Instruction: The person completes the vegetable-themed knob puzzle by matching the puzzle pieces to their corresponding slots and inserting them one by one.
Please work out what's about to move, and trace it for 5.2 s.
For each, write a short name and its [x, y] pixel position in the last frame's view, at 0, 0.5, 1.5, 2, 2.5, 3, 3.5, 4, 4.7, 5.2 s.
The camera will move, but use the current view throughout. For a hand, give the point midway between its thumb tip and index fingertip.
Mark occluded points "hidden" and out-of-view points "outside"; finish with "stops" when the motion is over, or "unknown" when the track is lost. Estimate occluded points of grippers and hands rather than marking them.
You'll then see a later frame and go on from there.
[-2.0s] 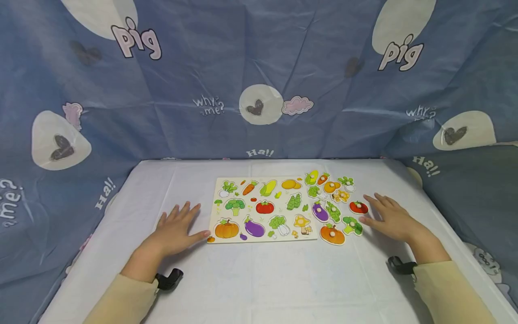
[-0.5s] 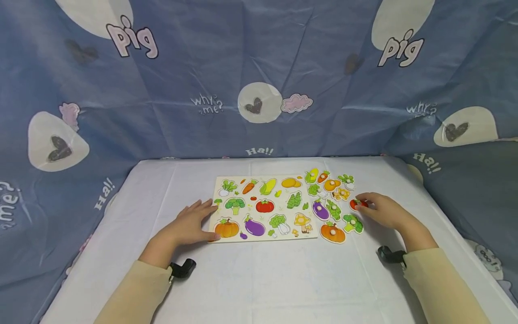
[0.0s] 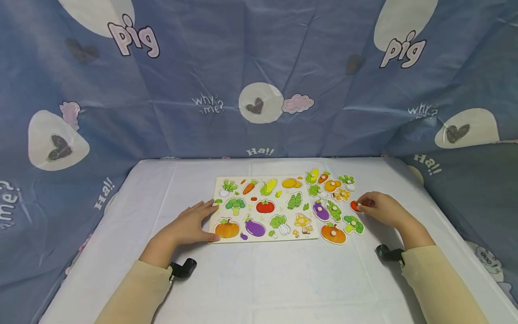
red tomato puzzle piece: [359, 206] [359, 206] [362, 207] [357, 206] [351, 205] [333, 204] [312, 206] [291, 208] [269, 206] [265, 206]
right hand: [352, 207] [351, 207] [355, 206] [352, 205] [346, 205] [327, 204] [306, 205] [286, 207] [265, 205] [259, 204]

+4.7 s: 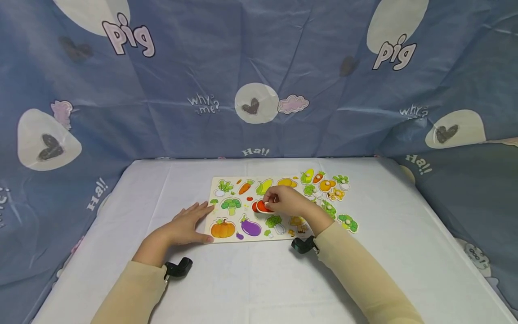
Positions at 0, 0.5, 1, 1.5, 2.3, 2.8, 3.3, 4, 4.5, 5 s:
right hand: [261, 205] [255, 204] [253, 205] [255, 206] [255, 205] [261, 204] [274, 207] [301, 215] [315, 222] [321, 229]

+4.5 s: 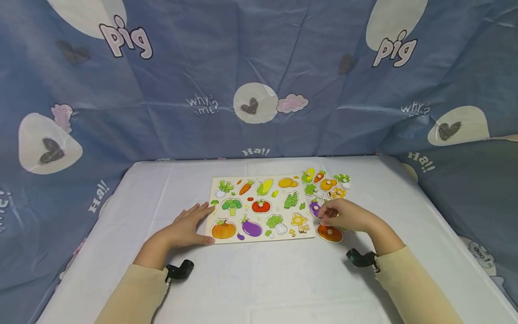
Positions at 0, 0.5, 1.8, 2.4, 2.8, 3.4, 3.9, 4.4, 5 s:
orange pumpkin puzzle piece: [329, 233] [329, 233] [329, 232] [330, 232] [329, 229] [316, 224] [294, 219] [269, 218] [243, 224]
right hand: [315, 222] [322, 229] [322, 233] [322, 234] [322, 231] [311, 226] [289, 219] [263, 220] [238, 225]

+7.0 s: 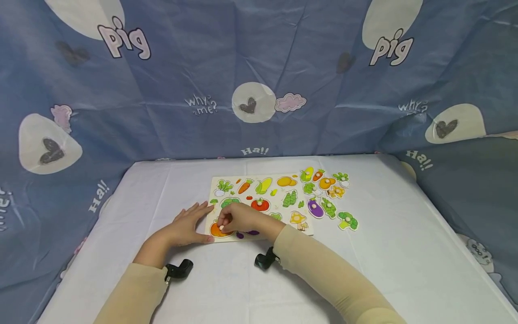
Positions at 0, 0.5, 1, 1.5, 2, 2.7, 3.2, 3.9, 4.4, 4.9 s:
right hand: [216, 229] [222, 225] [241, 213] [265, 208] [290, 207] [305, 207] [306, 208] [307, 208] [307, 206] [299, 208]

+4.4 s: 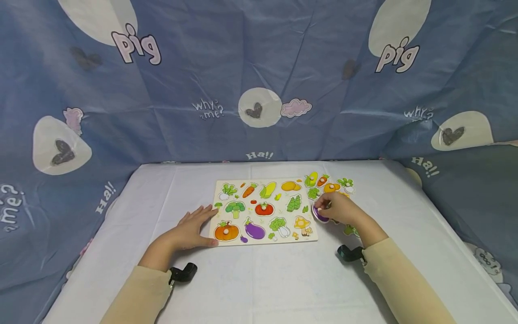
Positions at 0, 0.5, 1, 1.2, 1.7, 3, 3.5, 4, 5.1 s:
purple eggplant puzzle piece: [321, 212] [312, 213] [297, 217] [291, 218] [274, 222] [254, 230] stops
right hand: [312, 211] [304, 213] [289, 216] [283, 218] [266, 222] [246, 230] [246, 231] [246, 231] [250, 228]

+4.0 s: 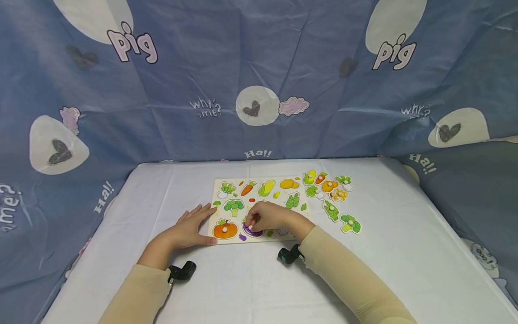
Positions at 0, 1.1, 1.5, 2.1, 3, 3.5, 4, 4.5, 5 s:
right hand: [244, 229] [249, 226] [256, 221] [283, 213] [320, 208] [329, 210] [339, 220] [342, 224] [343, 225]

